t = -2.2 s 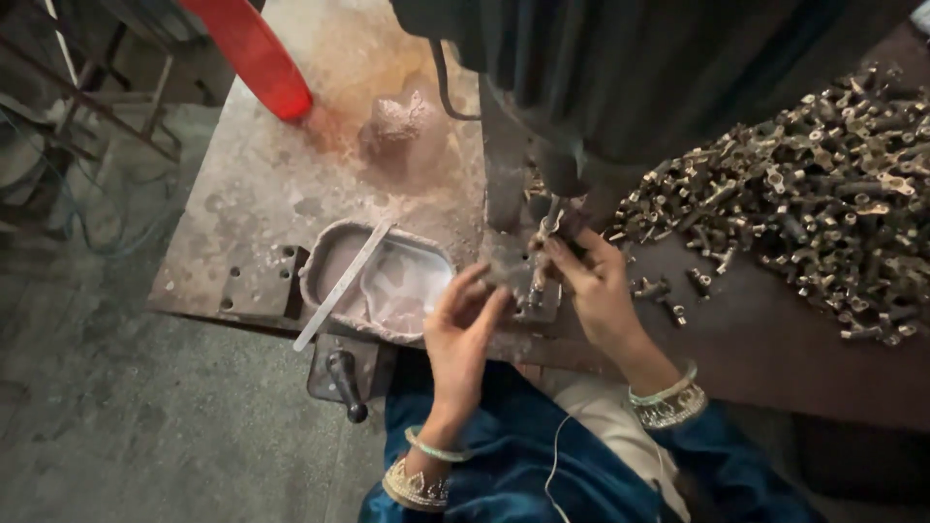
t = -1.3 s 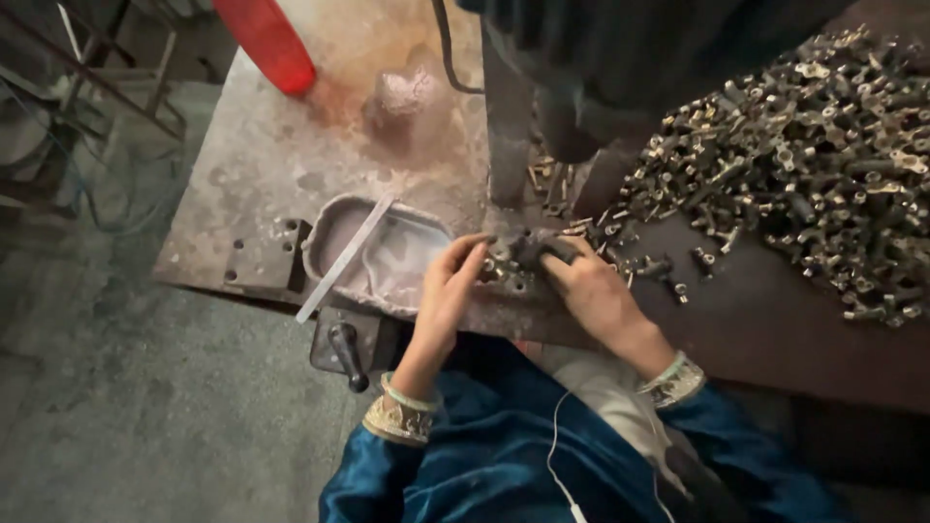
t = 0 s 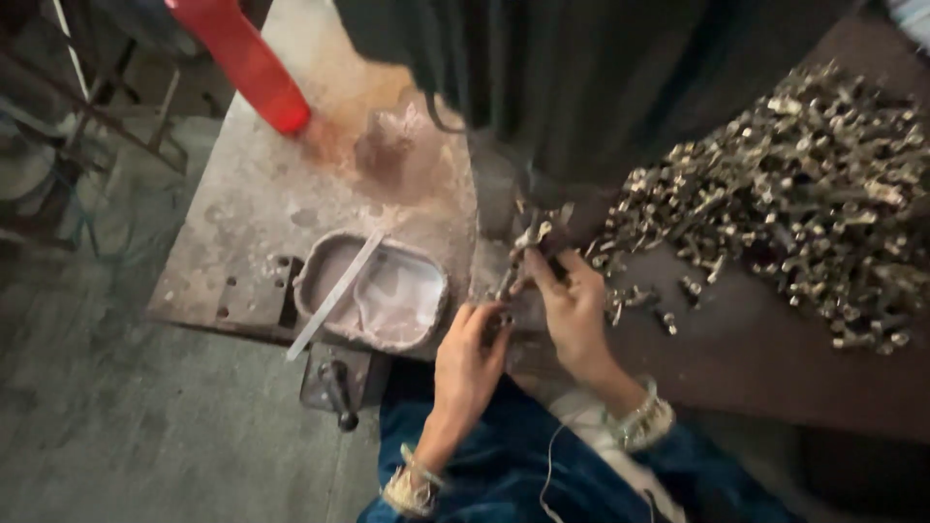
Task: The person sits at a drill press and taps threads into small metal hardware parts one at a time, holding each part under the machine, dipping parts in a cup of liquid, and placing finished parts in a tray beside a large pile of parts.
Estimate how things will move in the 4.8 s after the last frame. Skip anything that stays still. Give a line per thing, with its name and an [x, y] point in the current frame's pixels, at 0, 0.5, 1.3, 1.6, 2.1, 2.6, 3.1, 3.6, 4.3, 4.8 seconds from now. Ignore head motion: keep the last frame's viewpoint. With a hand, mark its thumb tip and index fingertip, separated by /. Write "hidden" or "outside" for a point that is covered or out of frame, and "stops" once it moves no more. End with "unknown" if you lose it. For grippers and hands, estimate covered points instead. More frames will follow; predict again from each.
small metal T-shaped part: hidden hidden hidden [537, 308] [502, 293] [502, 293] [502, 293] [502, 293] [494, 303] [488, 311]
small brass screw: hidden hidden hidden hidden hidden [423, 316] [415, 317] [495, 322] hidden hidden
left hand: [508, 328]/[504, 306] [455, 258]/[466, 228] [601, 305]/[599, 280] [567, 319]/[562, 296] [607, 324]/[609, 311] [419, 324]/[419, 304] [407, 313]/[407, 300] [493, 338]/[486, 329] [500, 304]/[499, 281] [486, 323]/[476, 295]

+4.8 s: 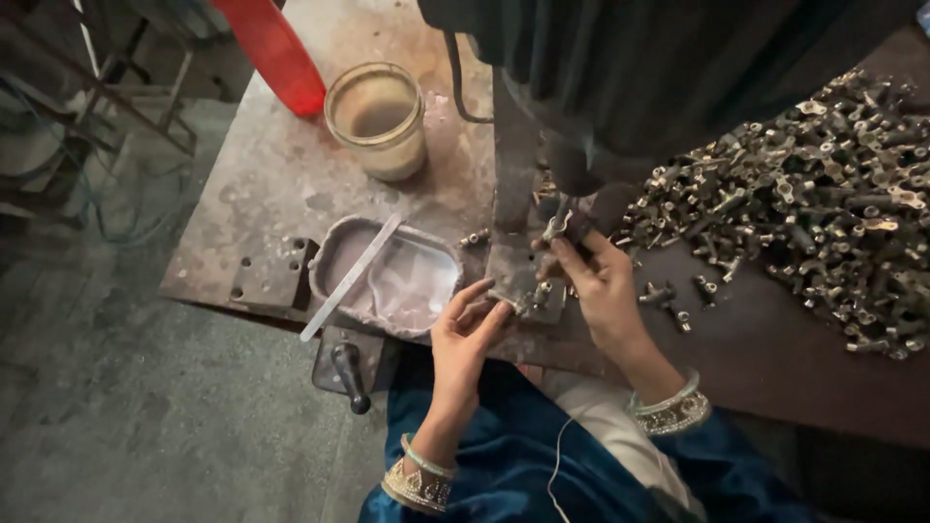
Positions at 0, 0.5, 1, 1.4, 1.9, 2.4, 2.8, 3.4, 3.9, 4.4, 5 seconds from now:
translucent plastic cup: [376, 121] [376, 121] [376, 121] [376, 121] [373, 121] [422, 159] [443, 181] stops
dark part-holding jig: [567, 228] [565, 257] [563, 276] [528, 274] [606, 330] [612, 336] [568, 282] [573, 236] [561, 230] [555, 223] [562, 216]
small metal T-shaped part: [475, 237] [475, 237] [483, 265] [491, 293] hidden hidden hidden hidden hidden hidden hidden
small metal T-shaped part: [555, 225] [546, 253] [550, 274] [500, 293] hidden hidden hidden hidden hidden hidden hidden
small metal T-shaped part: [504, 298] hidden hidden hidden hidden hidden hidden [559, 234] [547, 223] stops
small metal T-shaped part: [655, 293] [655, 293] [655, 293] [655, 293] [655, 293] [655, 293] [655, 293] [655, 293] [655, 293] [606, 287] [537, 279]
left hand: [503, 309]/[493, 281] [517, 279]/[530, 243] [484, 230]/[487, 230] [473, 265]/[498, 263] [362, 92]/[354, 83] [448, 194]/[445, 195] [476, 252]/[479, 219] [557, 253]/[552, 221] [536, 281]/[537, 240] [626, 323]/[631, 305] [532, 324]/[557, 288]
right hand: [556, 244]/[545, 230] [562, 273]/[554, 253] [560, 290]/[554, 273] [505, 315]/[511, 283] [596, 357]/[598, 345] [592, 343]/[598, 333] [562, 303]/[562, 278] [566, 260]/[563, 234] [553, 243]/[545, 232] [551, 239]/[541, 225] [561, 238]/[542, 229]

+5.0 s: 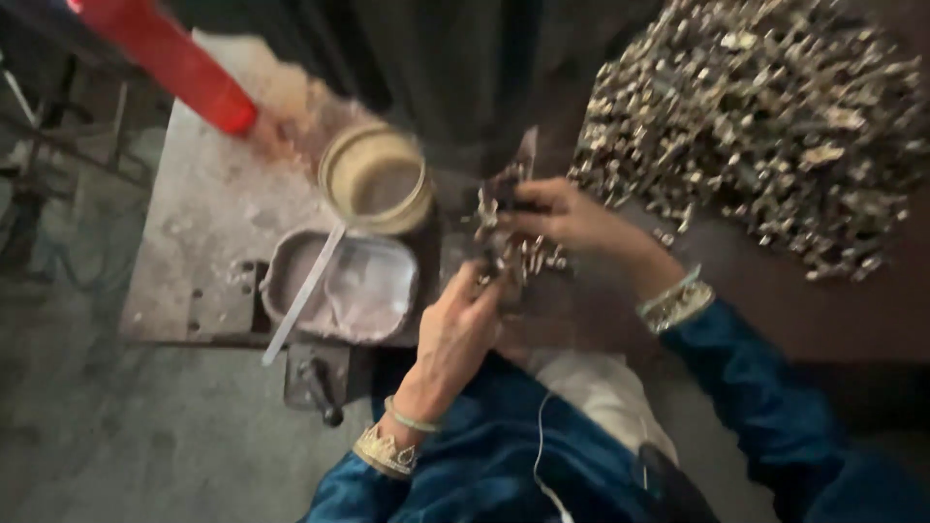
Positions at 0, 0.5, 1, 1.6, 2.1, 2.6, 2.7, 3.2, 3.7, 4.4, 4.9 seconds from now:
dark part-holding jig: [503, 202] [502, 205] [499, 207] [513, 216] [513, 222] [514, 217] [513, 224] [517, 212] [516, 224] [531, 243] [510, 268]
small metal T-shaped part: [487, 211] [487, 213] [486, 215] [501, 217] [504, 223] [504, 218] [502, 225] [503, 211] [503, 223] [507, 234] [432, 235]
small metal T-shaped part: [487, 270] hidden hidden [486, 295] [486, 295] [486, 295] [486, 295] [480, 305] [475, 314] hidden hidden
small brass screw: hidden hidden hidden hidden [411, 314] [485, 312] hidden hidden hidden hidden hidden
left hand: [491, 317]/[510, 276] [543, 250]/[543, 248] [546, 231]/[552, 232] [384, 320]/[389, 309] [393, 320]/[397, 311] [484, 326]/[477, 317] [491, 319]/[480, 311] [484, 284]/[481, 263] [473, 327]/[465, 302] [483, 276]/[486, 239] [415, 236]/[413, 219]
right hand: [504, 225]/[486, 219] [501, 226]/[482, 220] [501, 228]/[484, 222] [507, 235]/[497, 222] [511, 234]/[496, 221] [513, 235]/[499, 226] [511, 238]/[497, 228] [509, 238]/[499, 225] [507, 242]/[495, 229] [520, 256]/[508, 242] [518, 302]/[505, 275]

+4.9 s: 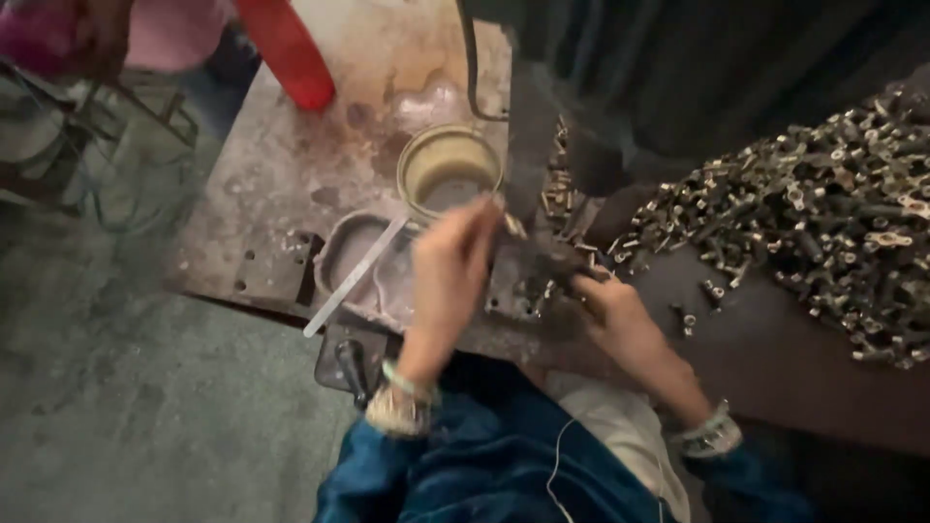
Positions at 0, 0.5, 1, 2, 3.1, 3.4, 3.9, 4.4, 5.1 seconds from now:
dark part-holding jig: [564, 272] [577, 241] [582, 234] [578, 214] [577, 212] [577, 216] [588, 218] [578, 228] [589, 231]
small metal T-shaped part: hidden [563, 237] [570, 227] [570, 207] [567, 216] [566, 222] [576, 212] [567, 227] [577, 227]
small brass screw: hidden hidden hidden hidden hidden hidden hidden [445, 304] [532, 313]
left hand: [493, 220]/[494, 203] [565, 257]/[558, 226] [557, 238]/[529, 207] [684, 313]/[675, 300] [541, 334]/[573, 298] [543, 317]/[535, 263] [550, 357]/[571, 337] [429, 318]/[439, 307] [526, 324]/[523, 313]
right hand: [566, 306]/[558, 278] [575, 258]/[571, 239] [571, 245]/[563, 222] [561, 230]/[551, 210] [572, 240]/[549, 226] [573, 232]/[550, 225] [577, 230]/[567, 214] [572, 242]/[562, 225] [581, 242]/[569, 230]

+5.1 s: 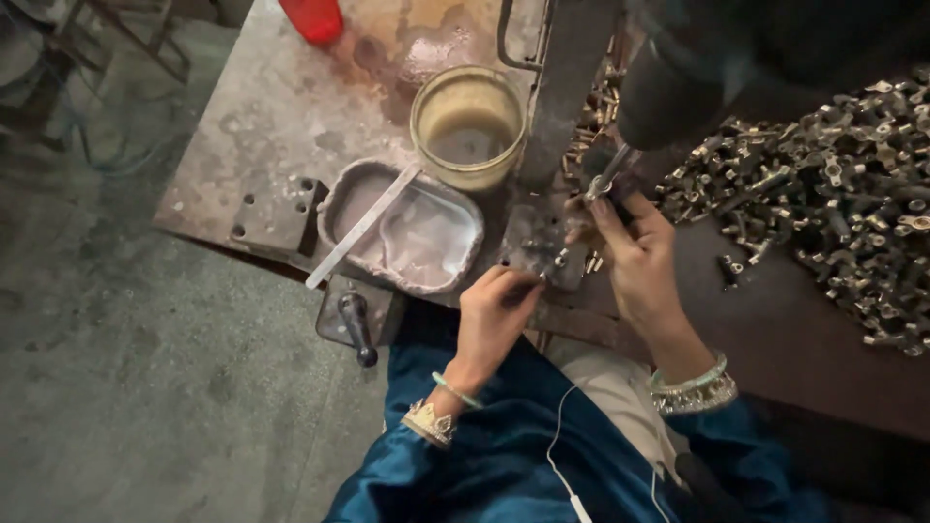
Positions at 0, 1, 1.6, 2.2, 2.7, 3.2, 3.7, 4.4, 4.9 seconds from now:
dark part-holding jig: [610, 192] [602, 192] [598, 197] [582, 253] [596, 226] [610, 199] [589, 190] [612, 174] [608, 196]
small metal T-shaped part: [558, 261] [522, 265] [536, 202] [558, 236] [582, 217] [594, 191] [569, 193] [593, 174] [597, 192]
left hand: [536, 288]/[533, 277] [525, 270]/[516, 244] [541, 225]/[519, 169] [546, 239]/[549, 219] [579, 246]/[581, 210] [600, 285]/[611, 269] [585, 278]/[563, 265] [642, 278]/[631, 259] [429, 273]/[441, 264]
right hand: [600, 203]/[588, 190] [589, 204]/[577, 194] [594, 212]/[581, 197] [580, 276]/[580, 240] [584, 242]/[583, 215] [592, 209]/[584, 195] [590, 205]/[569, 190] [604, 198]/[584, 182] [598, 208]/[585, 192]

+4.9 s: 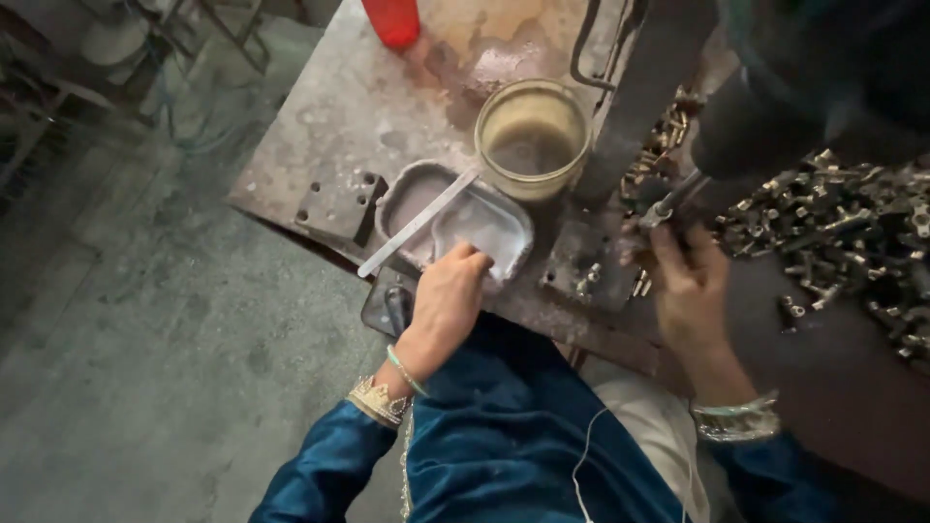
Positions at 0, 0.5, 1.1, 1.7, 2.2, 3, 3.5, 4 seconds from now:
dark part-holding jig: [668, 218] [667, 218] [668, 214] [675, 215] [668, 226] [637, 267] [644, 254] [677, 205]
small metal T-shaped part: [589, 280] [589, 280] [589, 280] [595, 244] [578, 294] [619, 258] [632, 244] [659, 204]
small brass screw: [493, 270] [529, 270] hidden hidden hidden hidden hidden hidden
left hand: [474, 270]/[487, 263] [513, 289]/[516, 278] [589, 308]/[589, 291] [587, 269]/[584, 245] [570, 302]/[565, 268] [599, 257]/[599, 237] [629, 263]/[631, 231] [642, 288]/[659, 266]
right hand: [656, 229]/[645, 212] [655, 228]/[646, 211] [659, 227]/[647, 212] [656, 238]/[646, 220] [658, 237]/[644, 223] [621, 290]/[619, 264] [625, 265]/[633, 237] [673, 218]/[657, 205]

